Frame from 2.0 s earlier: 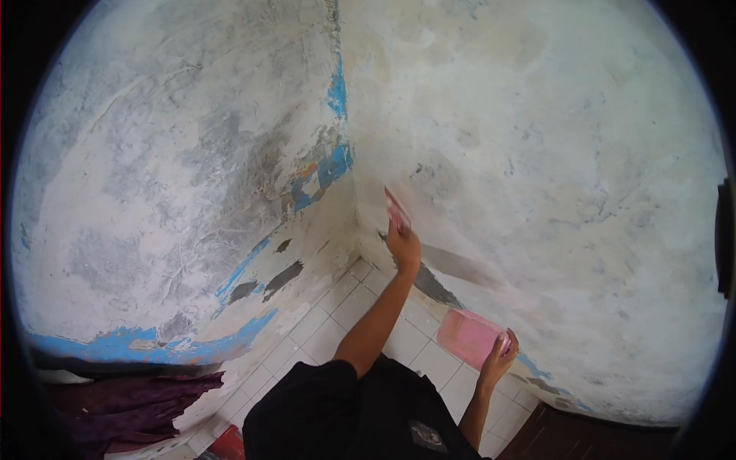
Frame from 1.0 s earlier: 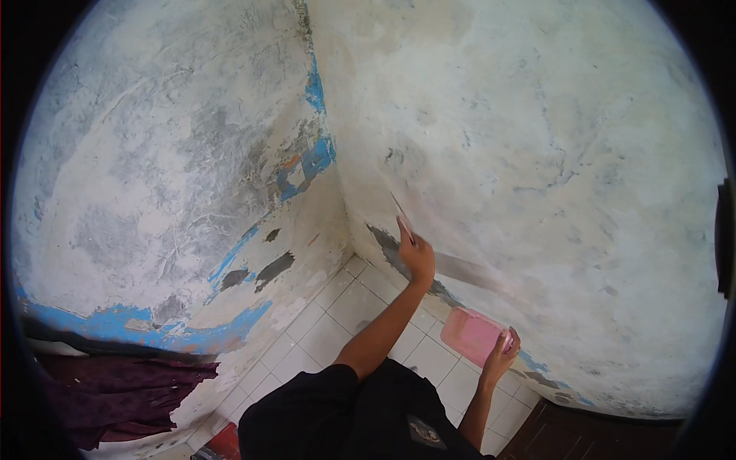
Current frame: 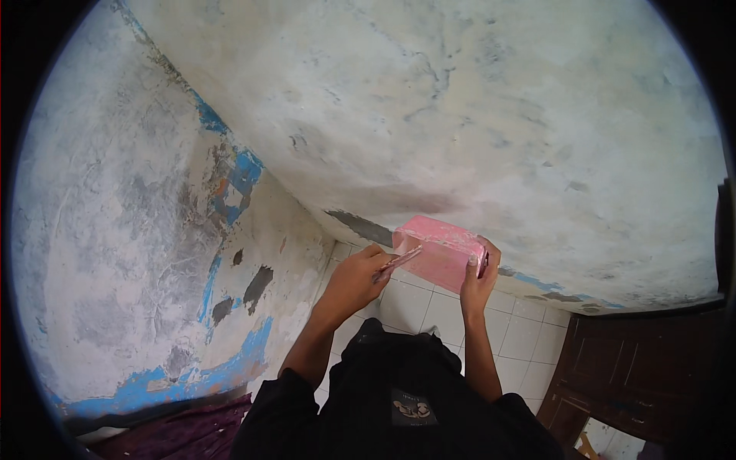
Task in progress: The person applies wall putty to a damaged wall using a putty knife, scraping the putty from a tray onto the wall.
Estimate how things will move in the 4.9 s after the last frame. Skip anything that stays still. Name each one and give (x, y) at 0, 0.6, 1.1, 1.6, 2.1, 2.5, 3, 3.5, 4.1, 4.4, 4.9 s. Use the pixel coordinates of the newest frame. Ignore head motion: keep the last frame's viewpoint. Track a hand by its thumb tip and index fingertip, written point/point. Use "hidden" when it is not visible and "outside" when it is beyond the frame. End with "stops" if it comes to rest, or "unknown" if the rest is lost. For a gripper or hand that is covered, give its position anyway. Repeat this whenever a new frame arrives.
red putty knife: (403, 260) (420, 248) (419, 253) (423, 252) (416, 254) (403, 251) (351, 189) (367, 136) (330, 136) (380, 155) (366, 141)
pink plastic putty tray: (440, 252) (435, 252) (439, 253) (439, 250) (440, 248) (441, 247) (464, 257) (472, 261) (475, 265) (479, 269) (487, 273)
left hand: (387, 273)/(394, 261) (405, 261)/(412, 250) (405, 261)/(411, 253) (404, 260)/(410, 254) (398, 261)/(407, 251) (389, 251)/(398, 243) (343, 203)/(348, 197) (379, 163)/(366, 137) (346, 169)/(325, 141) (384, 180)/(381, 152) (381, 172)/(366, 143)
right hand: (472, 254)/(480, 239) (456, 255)/(475, 240) (473, 260)/(483, 244) (473, 261)/(485, 243) (476, 258)/(486, 241) (477, 256)/(488, 240) (499, 263)/(509, 252) (505, 267)/(515, 257) (508, 266)/(516, 258) (512, 270)/(521, 262) (520, 274)/(528, 268)

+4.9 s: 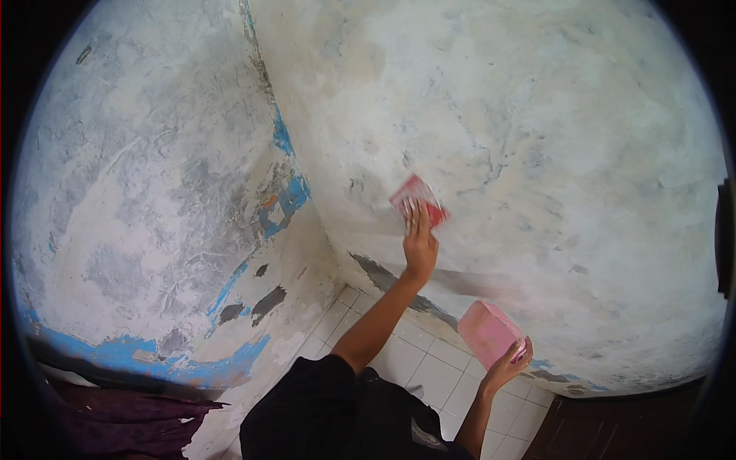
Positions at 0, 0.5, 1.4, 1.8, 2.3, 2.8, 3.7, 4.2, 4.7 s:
red putty knife: (419, 201) (401, 165) (405, 231) (427, 220) (401, 269) (437, 310) (448, 310) (446, 315) (435, 315)
pink plastic putty tray: (491, 336) (491, 336) (483, 323) (469, 322) (461, 311) (457, 304) (456, 306) stops
left hand: (424, 230)/(419, 203) (410, 207)/(398, 175) (407, 254)/(401, 229) (426, 246)/(419, 219) (390, 280)/(394, 276) (421, 314)/(429, 308) (430, 311)/(435, 310) (428, 315)/(434, 313) (419, 311)/(427, 305)
right hand: (520, 340)/(527, 337) (519, 343)/(528, 339) (513, 330)/(520, 327) (502, 327)/(509, 322) (494, 316)/(500, 306) (491, 317)/(498, 303) unknown

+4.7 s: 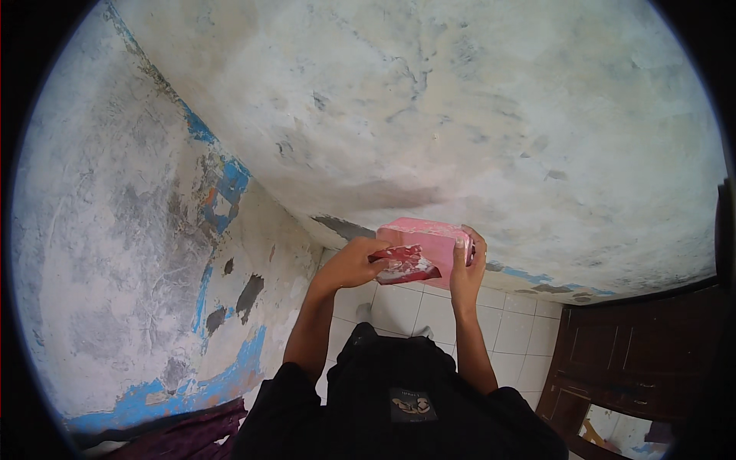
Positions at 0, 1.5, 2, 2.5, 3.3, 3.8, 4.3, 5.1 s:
red putty knife: (404, 263) (313, 101) (319, 127) (331, 131) (286, 107) (385, 166) (373, 171) (382, 273)
pink plastic putty tray: (425, 251) (446, 265) (444, 263) (443, 271) (458, 284) (466, 277) (451, 275) (413, 252)
left hand: (385, 263)/(392, 255) (320, 138)/(305, 107) (326, 167)/(313, 127) (341, 161)/(332, 126) (296, 150)/(275, 110) (381, 195)/(383, 166) (380, 197)/(373, 170) (367, 274)/(375, 263)
right hand: (459, 240)/(464, 230) (481, 255)/(485, 249) (478, 251)/(483, 245) (474, 260)/(480, 253) (491, 276)/(496, 270) (501, 270)/(506, 266) (486, 266)/(492, 260) (447, 253)/(456, 237)

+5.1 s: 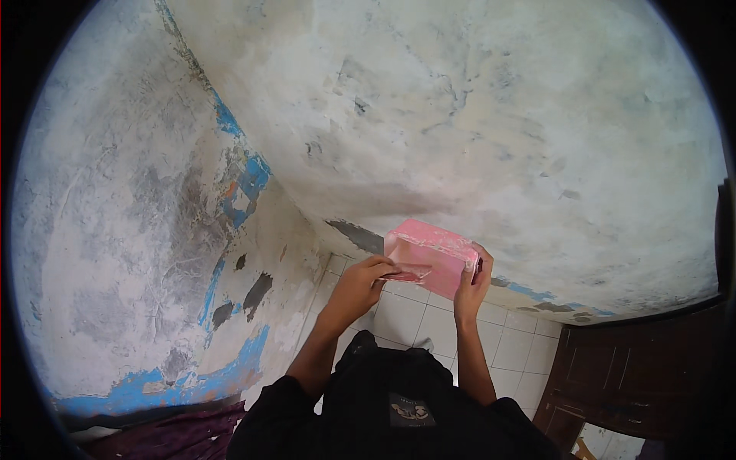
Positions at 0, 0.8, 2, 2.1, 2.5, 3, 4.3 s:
red putty knife: (404, 276) (425, 273) (357, 166) (370, 160) (407, 193) (401, 181) (419, 173)
pink plastic putty tray: (432, 258) (435, 256) (460, 279) (464, 281) (471, 286) (466, 298) (492, 303)
left hand: (388, 276)/(397, 266) (404, 277)/(416, 270) (368, 189)/(357, 176) (385, 183)/(369, 165) (408, 222)/(400, 194) (399, 212)/(393, 182) (414, 203)/(410, 172)
right hand: (466, 261)/(474, 246) (469, 250)/(475, 239) (496, 263)/(499, 260) (500, 268)/(503, 264) (505, 272)/(508, 270) (499, 282)/(502, 280) (519, 285)/(524, 283)

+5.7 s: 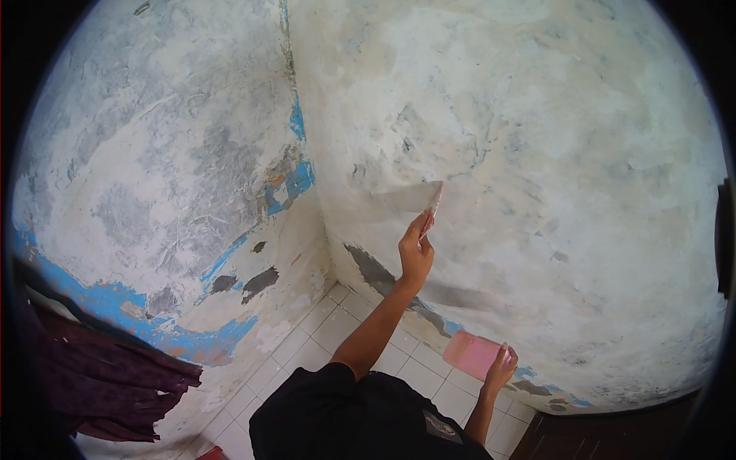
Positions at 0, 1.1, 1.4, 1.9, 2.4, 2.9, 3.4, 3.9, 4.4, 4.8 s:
red putty knife: (431, 213) (425, 110) (416, 138) (441, 160) (434, 141) (401, 104) (454, 186) (413, 224) (424, 275) (438, 282)
pink plastic putty tray: (475, 356) (467, 350) (471, 349) (463, 349) (463, 345) (464, 350) (446, 347) (458, 308) (455, 280) (453, 278)
left hand: (423, 232)/(427, 212) (415, 141)/(432, 109) (398, 166)/(416, 132) (415, 174)/(441, 149) (422, 158)/(442, 136) (385, 142)/(400, 100) (430, 208)/(454, 176) (401, 240)/(404, 231) (409, 282)/(418, 273) (423, 284)/(435, 277)
right hand: (505, 346)/(509, 349) (496, 343)/(501, 349) (500, 341)/(505, 347) (491, 340)/(497, 345) (491, 338)/(496, 343) (490, 341)/(497, 345) (474, 337)/(480, 341) (488, 310)/(495, 307) (485, 295)/(497, 286) (481, 291)/(495, 282)

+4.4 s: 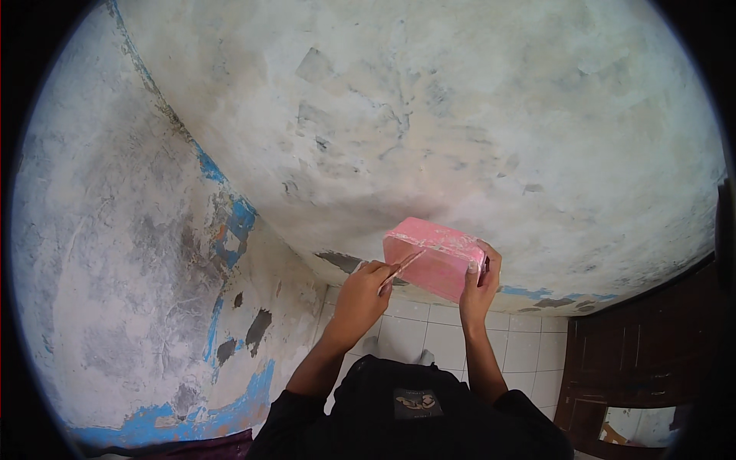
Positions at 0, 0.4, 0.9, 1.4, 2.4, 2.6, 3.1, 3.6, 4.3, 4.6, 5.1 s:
red putty knife: (401, 267) (418, 266) (425, 262) (424, 265) (418, 274) (410, 264) (412, 256) (409, 262) (416, 283) (386, 296) (378, 272)
pink plastic putty tray: (435, 258) (432, 257) (438, 256) (437, 256) (430, 265) (430, 263) (430, 257) (440, 258) (433, 278) (456, 300) (467, 308)
left hand: (389, 280)/(394, 267) (405, 275)/(413, 261) (413, 271)/(417, 260) (414, 270)/(417, 260) (407, 279)/(413, 261) (396, 269)/(401, 254) (395, 268)/(402, 257) (399, 272)/(403, 259) (408, 287)/(409, 275) (377, 300)/(382, 291) (378, 284)/(375, 276)
right hand: (472, 261)/(481, 243) (466, 260)/(477, 241) (473, 250)/(482, 237) (477, 245)/(481, 232) (473, 241)/(466, 233) (473, 242)/(470, 232) (464, 246)/(475, 233) (474, 248)/(484, 234) (464, 258)/(468, 249) (487, 281)/(488, 276) (497, 289)/(499, 286)

